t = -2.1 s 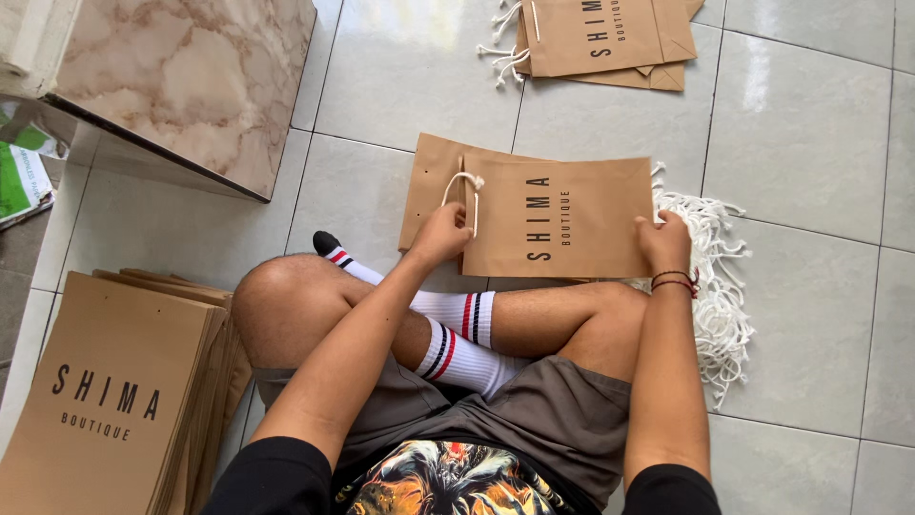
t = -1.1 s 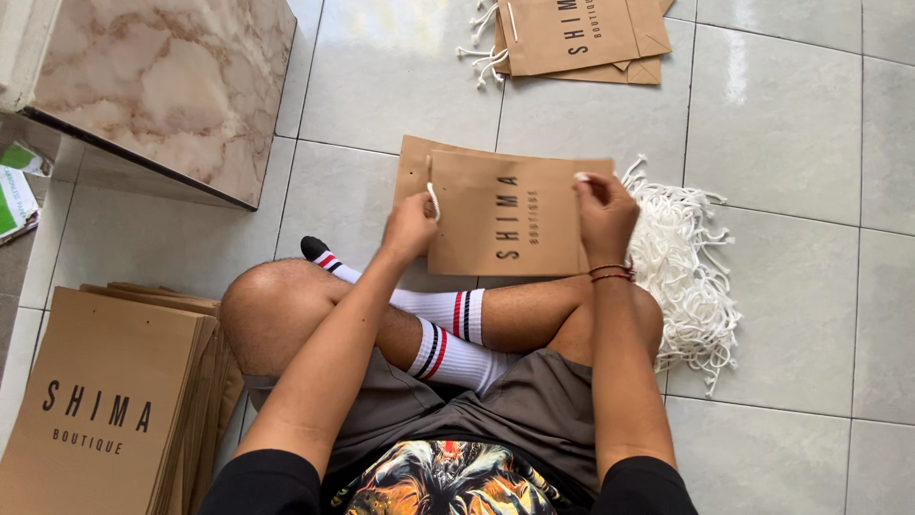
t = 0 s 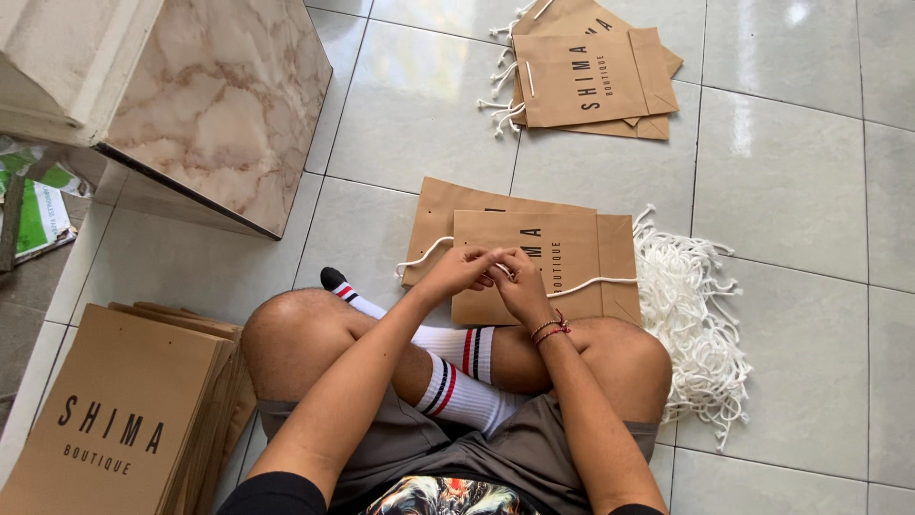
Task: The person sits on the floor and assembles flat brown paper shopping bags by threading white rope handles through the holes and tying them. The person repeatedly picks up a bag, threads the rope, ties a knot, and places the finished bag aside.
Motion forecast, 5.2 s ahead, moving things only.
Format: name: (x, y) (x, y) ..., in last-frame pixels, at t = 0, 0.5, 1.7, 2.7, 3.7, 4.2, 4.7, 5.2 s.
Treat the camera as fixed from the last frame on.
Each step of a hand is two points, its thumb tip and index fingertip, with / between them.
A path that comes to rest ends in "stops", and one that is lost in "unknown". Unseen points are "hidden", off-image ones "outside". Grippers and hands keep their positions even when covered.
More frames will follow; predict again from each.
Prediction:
white rope handle: (558, 290) (559, 290) (561, 289) (551, 282) (502, 271) (498, 260) (503, 265) (507, 268)
left hand: (502, 251)/(499, 257) (490, 263)/(487, 253) (494, 268)/(493, 243) (480, 256)/(472, 256) (485, 246)/(487, 238) (488, 261)/(486, 264) (495, 261)/(495, 262) (500, 263)/(501, 258)
right hand: (488, 268)/(484, 262) (490, 268)/(490, 262) (501, 245)/(500, 248) (494, 261)/(487, 244) (499, 267)/(489, 261) (502, 265)/(500, 266) (503, 262)/(501, 267) (507, 254)/(505, 252)

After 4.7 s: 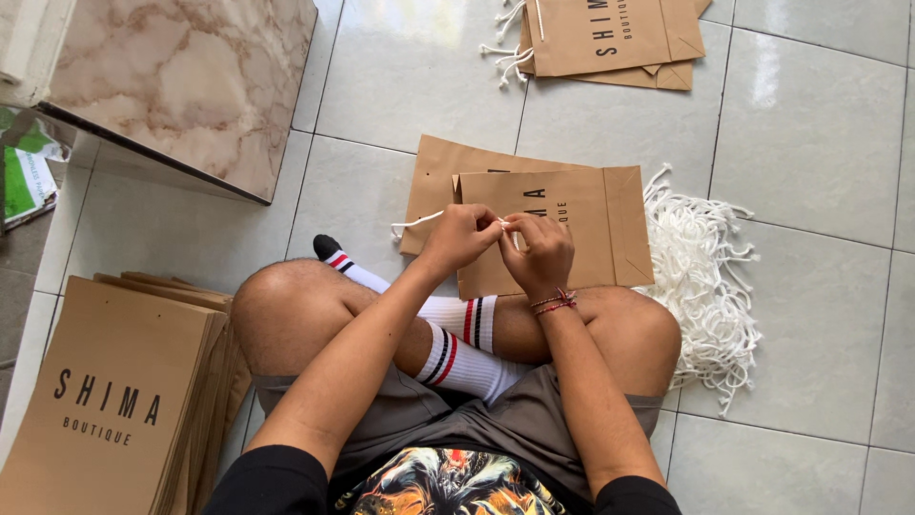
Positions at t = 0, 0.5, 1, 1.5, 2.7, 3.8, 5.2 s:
brown paper shopping bag: (553, 230) (553, 230) (553, 230) (552, 227) (563, 219) stops
white rope handle: (508, 230) (512, 234) (508, 228) (489, 217) (513, 200) (525, 208) (489, 220)
left hand: (498, 226)/(499, 227) (505, 229)/(506, 223) (503, 220)/(503, 218) (486, 217)/(480, 208) (496, 229)/(498, 221) (478, 226)/(478, 225) (486, 211)/(491, 211)
right hand: (507, 227)/(506, 233) (512, 219)/(510, 216) (514, 215)/(509, 221) (492, 219)/(495, 212) (509, 237)/(506, 215) (493, 232)/(496, 234) (492, 242)/(487, 213)

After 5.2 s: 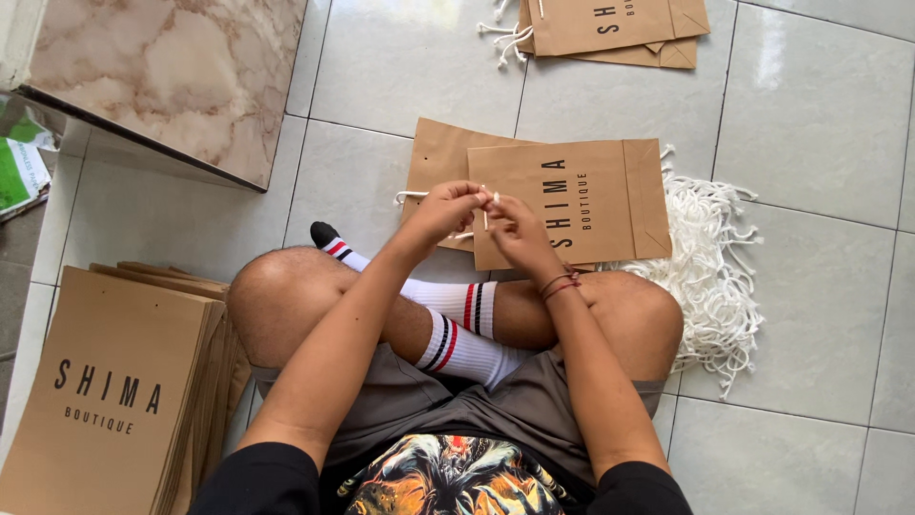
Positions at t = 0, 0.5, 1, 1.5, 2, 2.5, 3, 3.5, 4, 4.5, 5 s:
brown paper shopping bag: (569, 203) (569, 204) (569, 204) (569, 204) (569, 204) (571, 202) (553, 206) (571, 186) (550, 184) (531, 181) (594, 35)
white rope handle: (488, 207) (486, 207) (497, 207) (506, 203) (499, 205) (465, 208) (462, 254) (483, 206) (473, 214) (451, 171) (519, 44)
left hand: (484, 198)/(489, 199) (484, 206)/(482, 189) (497, 219)/(497, 220) (503, 210)/(504, 205) (499, 211)/(499, 207) (464, 213)/(455, 194) (463, 206)/(462, 203) (484, 188)/(456, 191) (467, 214)/(450, 174) (463, 188)/(453, 193) (456, 153)/(441, 110)
right hand: (490, 229)/(485, 200) (519, 211)/(506, 213) (502, 219)/(504, 224) (510, 205)/(509, 201) (512, 207)/(510, 209) (499, 236)/(499, 203) (487, 253)/(472, 238) (503, 219)/(495, 222) (475, 259)/(475, 258) (598, 218)/(619, 204) (659, 185)/(700, 160)

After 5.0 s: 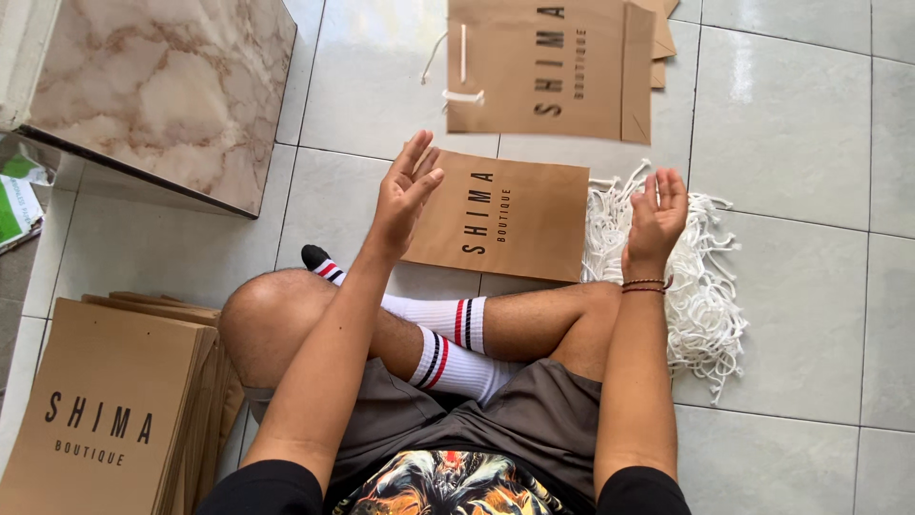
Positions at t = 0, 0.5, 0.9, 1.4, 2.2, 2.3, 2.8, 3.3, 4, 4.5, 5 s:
brown paper shopping bag: (497, 215) (492, 212) (501, 206) (536, 232) (530, 232) (530, 232) (530, 232) (540, 232) (547, 230) (545, 224) (545, 223)
white rope handle: hidden (611, 220) (651, 217) (604, 236) (556, 239) (556, 238) (554, 241) (496, 279) (514, 259) (510, 251) (487, 216)
left hand: (438, 173)/(422, 134) (415, 221)/(396, 194) (419, 216)/(419, 196) (467, 252)/(453, 235) (484, 234)/(482, 224) (484, 234)/(482, 224) (471, 239)/(470, 216) (458, 227)/(455, 211) (473, 224)/(473, 210) (462, 224)/(454, 225) (467, 187)/(473, 186)
right hand: (634, 197)/(669, 172) (601, 217)/(604, 220) (646, 202)/(650, 198) (542, 207)/(548, 200) (480, 235)/(486, 230) (481, 235)/(485, 228) (478, 236)/(477, 234) (476, 225)/(477, 226) (483, 229)/(474, 214) (482, 230)/(477, 211) (476, 231)/(473, 218)

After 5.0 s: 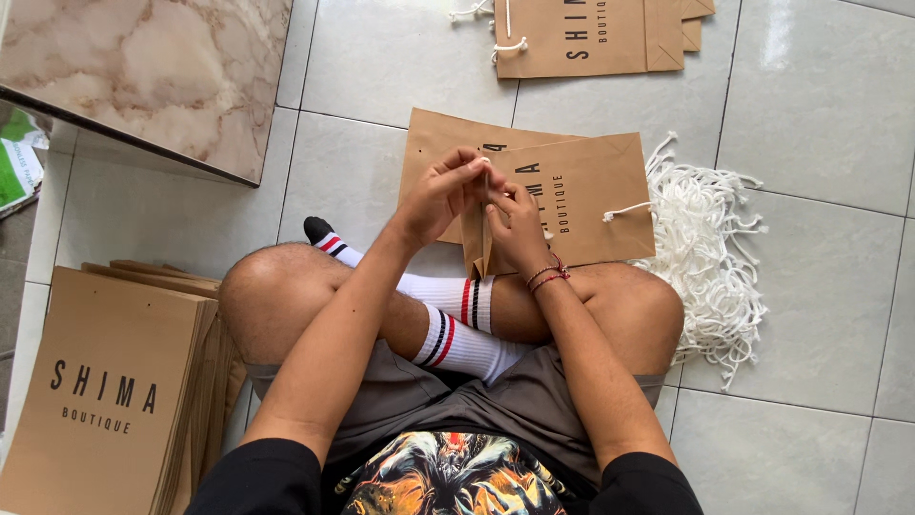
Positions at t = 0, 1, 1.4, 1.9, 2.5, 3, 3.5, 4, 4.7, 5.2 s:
white rope handle: (500, 193) (493, 198) (497, 189) (499, 191) (498, 188) (523, 184) (503, 199) (492, 194) (498, 193) (501, 193)
left hand: (480, 162)/(487, 161) (493, 205)/(490, 205) (494, 198)/(499, 195) (498, 202)/(497, 197) (474, 207)/(458, 171) (461, 187)/(443, 158) (498, 207)/(496, 196) (484, 209)/(474, 195) (467, 209)/(465, 213) (471, 226)/(475, 230)
right hand: (488, 208)/(485, 194) (498, 209)/(491, 204) (506, 196)/(500, 189) (506, 192)/(506, 190) (515, 184)/(517, 180) (532, 189)/(541, 170) (498, 221)/(501, 190) (488, 210)/(485, 205) (477, 227)/(476, 224) (478, 235)/(472, 223)

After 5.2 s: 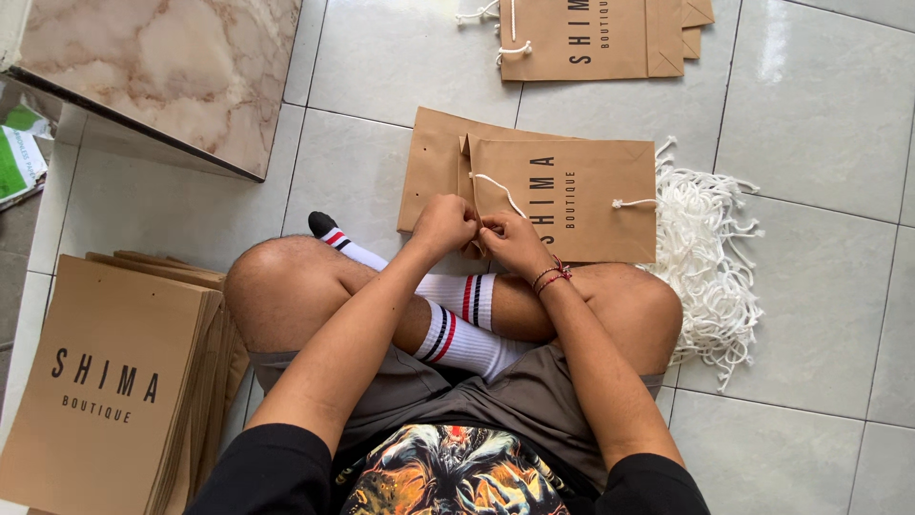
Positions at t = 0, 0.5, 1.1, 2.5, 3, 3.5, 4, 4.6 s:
brown paper shopping bag: (563, 200) (564, 197) (560, 196) (560, 196) (556, 199) (560, 163) (521, 174) (549, 209)
white rope handle: (503, 193) (473, 191) (486, 202) (506, 191) (467, 179) (432, 176) (413, 162) hidden
white rope handle: (640, 202) (640, 202) (640, 202) (640, 202) (640, 182) (696, 199) (684, 218) (588, 227)
left hand: (473, 225)/(477, 229) (470, 167)/(474, 159) (484, 197)/(483, 186) (503, 196)/(501, 193) (475, 199)/(458, 180) (424, 139)/(433, 162) (428, 180)/(410, 157) (468, 174)/(457, 181)
right hand: (479, 234)/(474, 222) (470, 237)/(470, 209) (508, 209)/(496, 204) (515, 191)/(510, 193) (597, 205)/(610, 193) (705, 190)/(717, 184) (707, 194)/(720, 187) (492, 206)/(490, 199)

